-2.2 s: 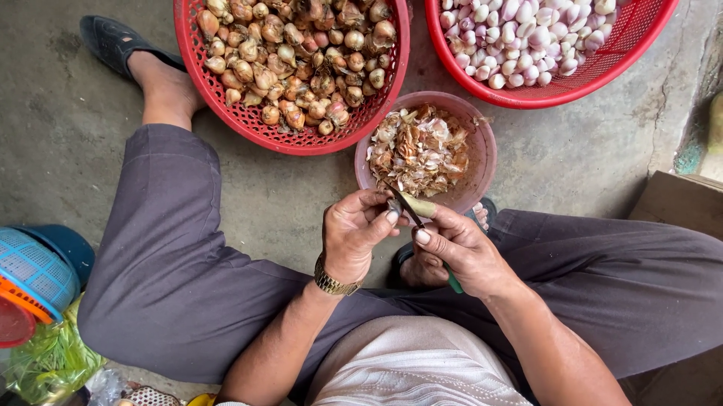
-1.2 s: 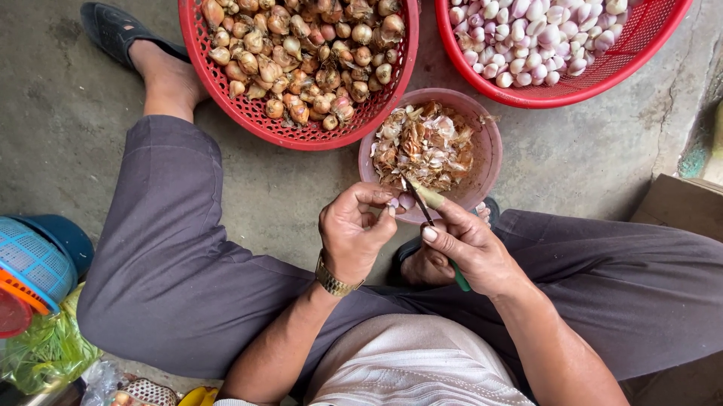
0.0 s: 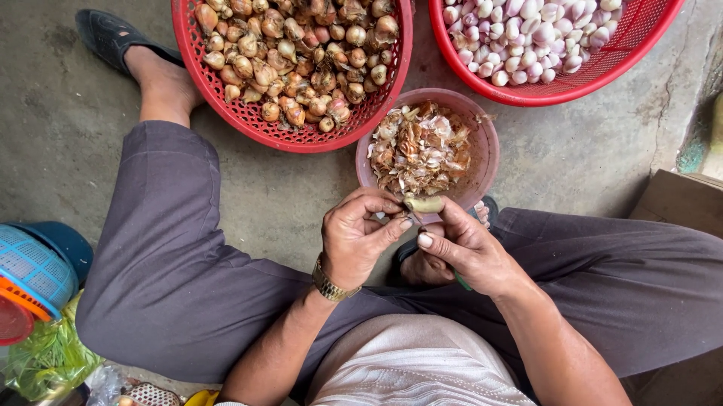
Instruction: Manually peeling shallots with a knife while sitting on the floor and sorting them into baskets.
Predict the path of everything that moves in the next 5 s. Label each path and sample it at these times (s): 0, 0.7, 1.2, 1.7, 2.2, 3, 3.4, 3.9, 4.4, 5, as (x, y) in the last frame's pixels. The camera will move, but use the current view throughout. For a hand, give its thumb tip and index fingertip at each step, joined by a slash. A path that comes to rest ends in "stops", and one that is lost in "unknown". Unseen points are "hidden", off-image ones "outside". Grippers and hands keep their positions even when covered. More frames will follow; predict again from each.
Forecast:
green-handled knife: (429, 238) (435, 224) (425, 234) (425, 236) (435, 226) (431, 228) (445, 209) (442, 222) (421, 227) (433, 213)
small shallot: (400, 217) (393, 207) (391, 205) (392, 205) (398, 203) (390, 202) (414, 182) (470, 110) (390, 199) (406, 182)
left hand: (410, 223)/(398, 210) (396, 212)/(393, 195) (399, 215)/(388, 197) (398, 214)/(391, 193) (396, 212)/(395, 190) (393, 209)/(389, 191) (412, 185)/(410, 172) (473, 113)/(480, 90) (393, 203)/(386, 186) (391, 176)/(402, 175)
right hand: (424, 238)/(408, 204) (433, 224)/(422, 191) (421, 250)/(404, 199) (421, 252)/(404, 199) (432, 229)/(419, 190) (424, 233)/(416, 192) (436, 197)/(435, 160) (436, 196)/(441, 155) (419, 236)/(403, 182) (431, 214)/(421, 176)

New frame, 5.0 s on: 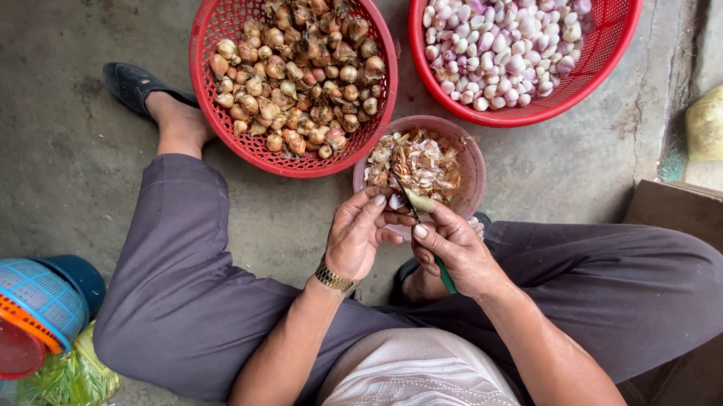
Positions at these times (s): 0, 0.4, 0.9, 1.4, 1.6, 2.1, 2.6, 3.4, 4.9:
green-handled knife: (421, 229) (442, 210) (450, 204) (416, 216) (419, 212) (427, 206) (433, 205) (440, 204) (402, 249)
plump shallot: hidden hidden hidden (312, 118) (332, 140) (383, 217) (389, 229) (360, 202) (374, 218)
left hand: (382, 196)/(392, 195) (383, 163)/(384, 167) (320, 123)/(326, 114) (303, 120)/(307, 105) (331, 141)/(330, 128) (383, 226)/(380, 212) (392, 242)/(391, 212) (349, 204)/(355, 185) (378, 234)/(375, 207)
right hand: (419, 230)/(409, 195) (443, 201)/(439, 171) (421, 213)/(422, 212) (396, 226)/(406, 178) (397, 226)/(412, 173) (390, 232)/(420, 168) (406, 227)/(421, 177) (405, 217)/(432, 166) (402, 265)/(385, 217)

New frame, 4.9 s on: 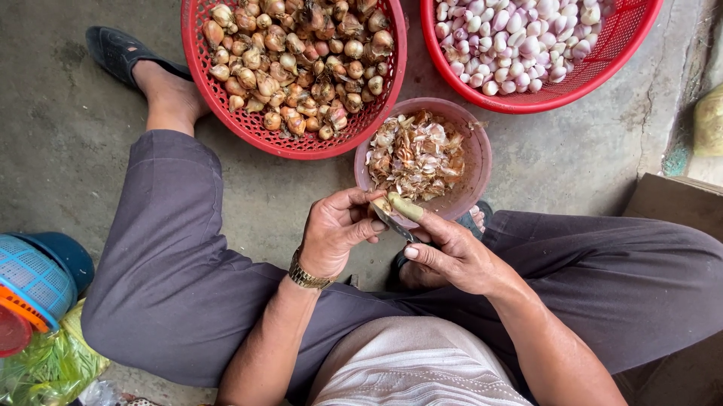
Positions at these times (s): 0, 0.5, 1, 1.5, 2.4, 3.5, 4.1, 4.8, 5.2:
green-handled knife: (411, 239) (412, 235) (413, 234) (430, 226) (416, 235) (417, 238) (413, 237) (426, 226) (414, 238)
left hand: (386, 223)/(382, 194) (397, 229)/(379, 212) (393, 226)/(382, 208) (390, 224)/(385, 193) (401, 226)/(380, 203) (376, 208)/(371, 186) (389, 215)/(374, 202) (372, 211)/(377, 188) (381, 217)/(375, 194)
right hand: (410, 256)/(394, 205) (408, 249)/(393, 209) (412, 240)/(394, 211) (422, 225)/(413, 184) (414, 238)/(397, 204) (411, 246)/(401, 190) (410, 251)/(397, 202) (422, 228)/(411, 190) (410, 256)/(396, 203)

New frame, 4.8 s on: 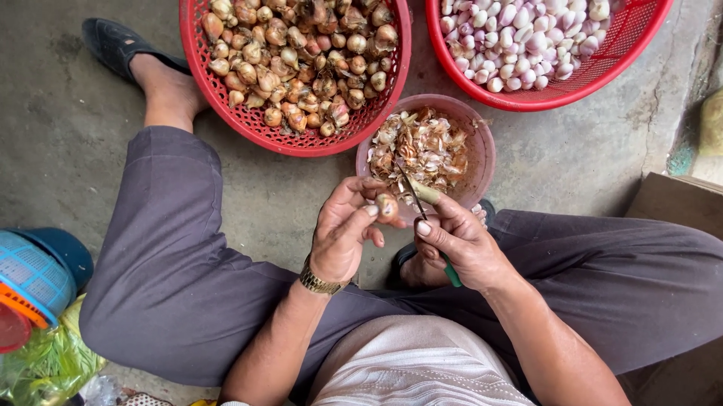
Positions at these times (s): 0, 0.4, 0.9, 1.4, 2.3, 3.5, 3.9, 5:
green-handled knife: (427, 223) (415, 236) (430, 228) (416, 236) (423, 234) (428, 225) (428, 224) (416, 232)
left hand: (373, 208)/(377, 184) (382, 214)/(375, 191) (387, 220)/(385, 192) (389, 221)/(383, 201) (389, 219)/(386, 199) (378, 214)/(382, 188) (385, 213)/(382, 187) (384, 209)/(368, 192)
right hand: (423, 226)/(412, 187) (411, 254)/(397, 200) (424, 224)/(412, 185) (416, 244)/(401, 203) (421, 231)/(402, 196) (424, 226)/(411, 191) (425, 227)/(414, 191) (414, 241)/(403, 185)

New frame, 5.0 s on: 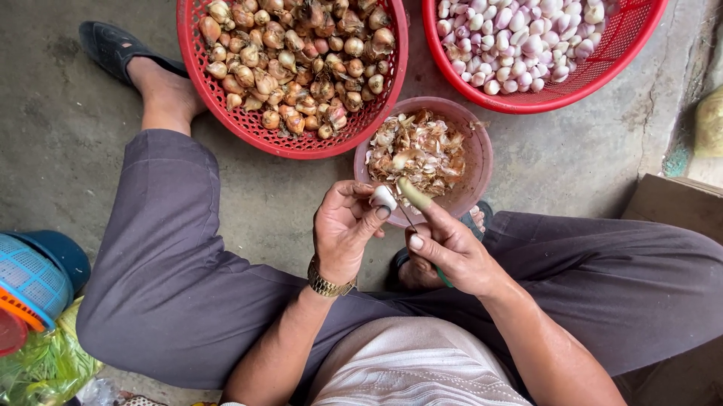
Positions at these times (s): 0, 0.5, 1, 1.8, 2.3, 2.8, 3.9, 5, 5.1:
green-handled knife: (416, 232) (442, 230) (431, 223) (431, 211) (442, 199) (441, 201) (428, 215) (407, 244) (408, 243)
plump shallot: (384, 198) (401, 212) (457, 125) hidden hidden hidden hidden hidden hidden
golden-skinned shallot: hidden hidden hidden hidden (370, 148) (392, 205) (380, 196) (375, 209) (376, 212)
left hand: (384, 210)/(368, 192) (403, 228)/(405, 204) (461, 149)/(444, 99) (283, 97)/(285, 86) (363, 159)/(370, 151) (400, 219)/(395, 192) (392, 209)/(386, 181) (383, 222)/(371, 201) (386, 226)/(372, 205)
right hand: (413, 242)/(403, 186) (416, 217)/(432, 161) (427, 197)/(428, 162) (399, 214)/(409, 221) (414, 189)/(411, 178) (399, 211)/(411, 195) (412, 215)/(429, 157) (405, 258)/(387, 209) (406, 258)/(387, 208)

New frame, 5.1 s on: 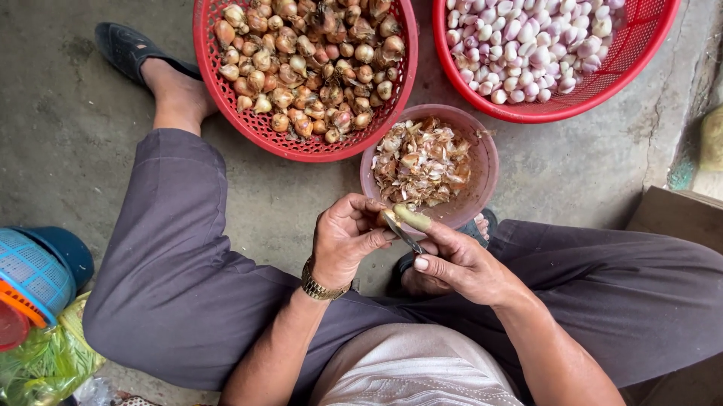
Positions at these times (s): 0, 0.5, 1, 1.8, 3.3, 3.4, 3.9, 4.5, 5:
green-handled knife: (419, 249) (419, 244) (430, 242) (425, 240) (433, 240) (425, 243) (431, 235) (430, 237) (439, 229)
golden-skinned shallot: (386, 218) (392, 226) (400, 212) (391, 203) (399, 206) (395, 211) (388, 207) (380, 207) (373, 201)
left hand: (396, 232)/(382, 211) (405, 238)/(387, 223) (403, 220)/(400, 202) (390, 213)/(381, 197) (386, 219)/(390, 194) (397, 227)/(389, 200) (380, 216)/(381, 196) (387, 211)/(390, 191) (376, 199)/(383, 183)
right hand: (417, 264)/(399, 214) (418, 253)/(401, 222) (421, 234)/(411, 206) (419, 242)/(405, 193) (431, 240)/(408, 190) (423, 247)/(404, 197) (430, 233)/(413, 198) (427, 236)/(411, 200) (432, 221)/(427, 174)

